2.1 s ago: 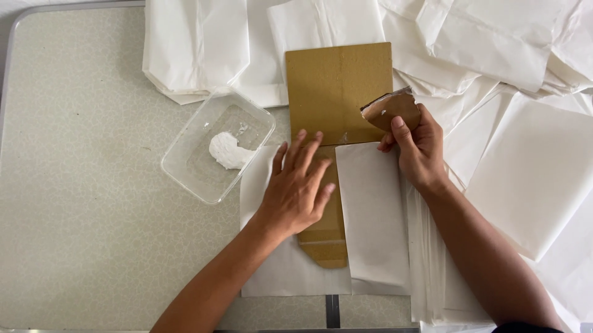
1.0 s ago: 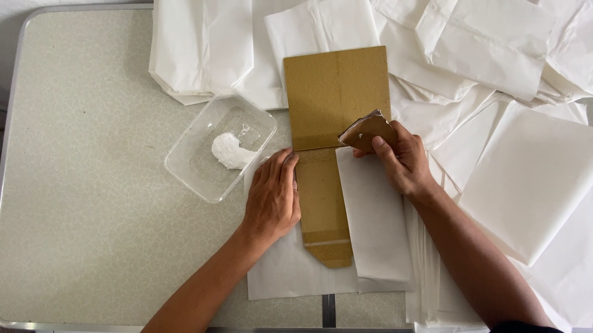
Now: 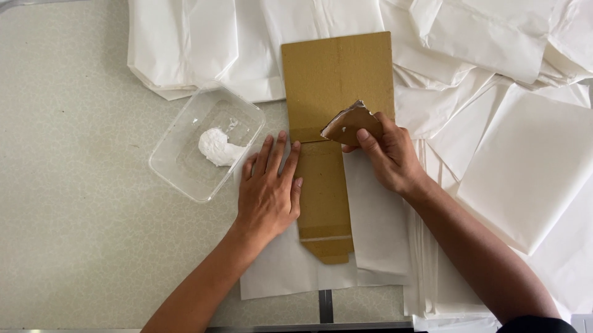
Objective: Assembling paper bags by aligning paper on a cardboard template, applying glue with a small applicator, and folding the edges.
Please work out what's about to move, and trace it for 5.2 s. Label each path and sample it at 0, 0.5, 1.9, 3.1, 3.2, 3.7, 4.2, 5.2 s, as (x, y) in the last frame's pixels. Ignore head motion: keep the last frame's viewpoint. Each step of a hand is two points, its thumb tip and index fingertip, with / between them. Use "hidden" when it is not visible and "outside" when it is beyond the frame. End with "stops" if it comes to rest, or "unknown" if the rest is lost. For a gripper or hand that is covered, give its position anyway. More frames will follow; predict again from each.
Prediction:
small cardboard glue applicator: (351, 125) (376, 102) (357, 120) (369, 119) (368, 121) (367, 128) (370, 116) (359, 126)
left hand: (298, 179)/(298, 145) (358, 282)/(371, 246) (369, 257)/(363, 239) (369, 256)/(363, 241) stops
right hand: (362, 129)/(354, 136) (389, 111)/(381, 120) (364, 126)/(363, 134) (377, 124)/(388, 115) (377, 127)/(387, 118) (393, 132)/(381, 119) (388, 140)/(383, 131) (366, 135)/(378, 116)

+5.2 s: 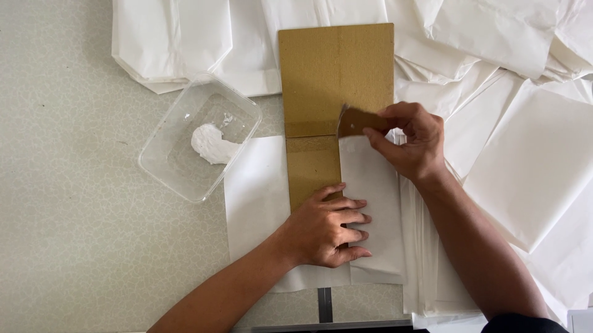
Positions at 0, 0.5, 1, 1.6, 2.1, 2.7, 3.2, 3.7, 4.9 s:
small cardboard glue applicator: (359, 122) (356, 142) (358, 129) (371, 137) (368, 125) (376, 131) (360, 162) (362, 120) (361, 185)
white paper sheet with folded flap: (376, 205) (375, 207) (375, 206) (374, 205) (375, 205) (373, 205) (376, 207) (374, 201) (376, 226)
right hand: (367, 132)/(380, 112) (365, 145)/(370, 130) (363, 141)/(375, 124) (374, 150)/(388, 122) (370, 136)/(387, 113) (382, 143)/(385, 115) (360, 172)/(360, 149) (360, 129)/(368, 108) (360, 193)/(354, 176)

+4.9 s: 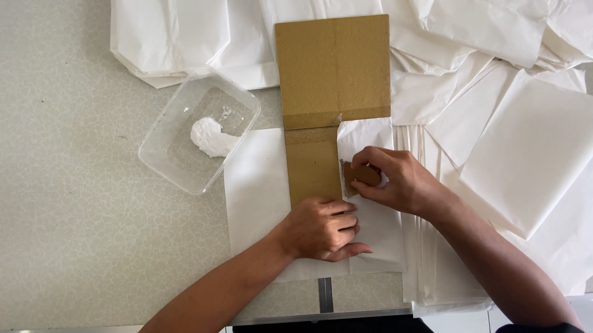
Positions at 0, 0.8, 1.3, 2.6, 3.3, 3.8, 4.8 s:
small cardboard glue applicator: (359, 176) (358, 180) (372, 144) (391, 146) (360, 171) (356, 182) (354, 211)
left hand: (366, 246)/(353, 232) (369, 247)/(354, 233) (368, 245)/(355, 234) (342, 150)/(340, 136) (319, 133)/(335, 116) stops
right hand: (359, 183)/(353, 167) (353, 187)/(352, 167) (375, 134)/(366, 140) (385, 156)/(381, 158) (358, 185)/(361, 152) (352, 197)/(355, 168) (351, 226)/(352, 193)

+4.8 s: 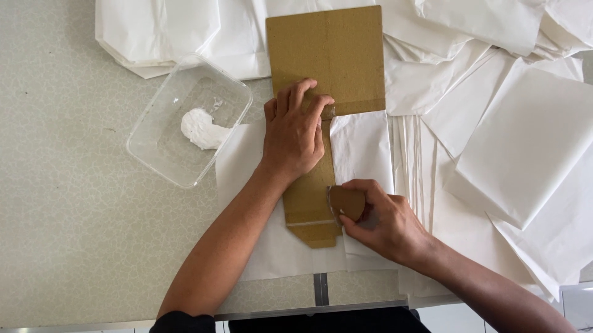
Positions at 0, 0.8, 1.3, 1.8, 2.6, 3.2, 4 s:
small cardboard glue applicator: (347, 203) (352, 210) (361, 190) (371, 182) (369, 176) (354, 193) (349, 194)
white paper sheet with folded flap: (361, 172) (361, 172) (361, 172) (361, 172) (361, 172) (361, 172) (367, 224)
left hand: (313, 126)/(328, 106) (312, 125)/(328, 106) (313, 124)/(328, 106) (310, 126)/(327, 107) (310, 123)/(329, 107) (315, 125)/(329, 107) (326, 131)/(334, 105)
right hand: (344, 219)/(345, 185) (351, 230)/(351, 179) (364, 195)/(364, 171) (387, 181)/(381, 177) (389, 179)/(386, 181) (363, 207)/(363, 204) (362, 204)/(359, 207)

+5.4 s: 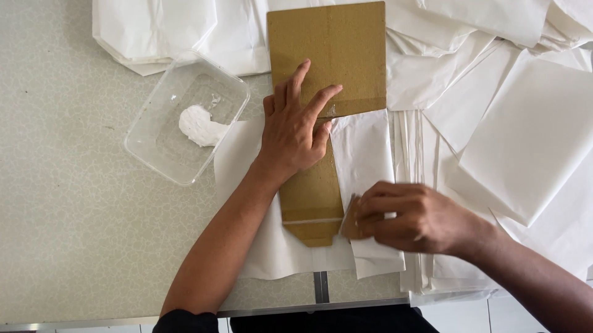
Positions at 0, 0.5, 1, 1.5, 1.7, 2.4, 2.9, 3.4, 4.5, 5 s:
small cardboard glue applicator: (354, 218) (351, 199) (361, 183) (362, 165) (357, 163) (223, 115) (184, 115) (300, 123) (356, 190) (365, 167)
white paper sheet with folded flap: (365, 176) (360, 160) (369, 208) (367, 190) (366, 196) (351, 207) (319, 219) (347, 194) (367, 230) (367, 216)
left hand: (325, 128)/(338, 89) (326, 127)/(337, 87) (321, 119)/(331, 79) (322, 120)/(331, 79) (321, 119)/(331, 79) (333, 99)/(333, 96) (330, 117)/(328, 84) (328, 127)/(322, 74) (321, 120)/(329, 79) (321, 121)/(329, 80)
right hand: (364, 229)/(363, 234) (356, 206)/(367, 220) (364, 172)/(360, 174) (372, 169)/(372, 169) (364, 176)/(366, 184) (246, 110)/(232, 124) (192, 99)/(188, 112) (321, 125)/(310, 122) (368, 199)/(372, 197) (371, 176)/(385, 175)

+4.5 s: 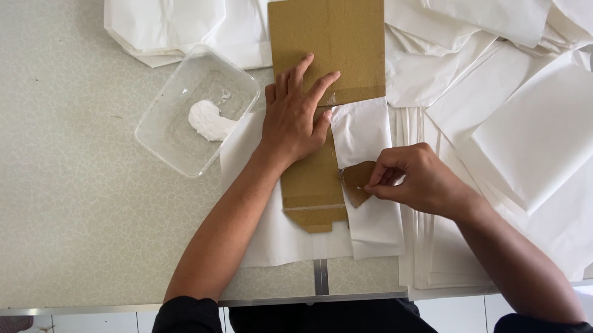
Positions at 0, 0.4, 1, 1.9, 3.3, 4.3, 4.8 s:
small cardboard glue applicator: (359, 181) (367, 158) (362, 164) (352, 133) (358, 205) (365, 240) (360, 182)
white paper sheet with folded flap: (371, 212) (371, 197) (367, 197) (365, 183) (359, 170) (362, 171) (361, 162)
right hand: (369, 190)/(374, 188) (373, 167)/(388, 166) (368, 170)/(385, 152) (359, 132)/(373, 126) (361, 212)/(378, 203) (370, 237)/(373, 228) (370, 186)/(380, 183)

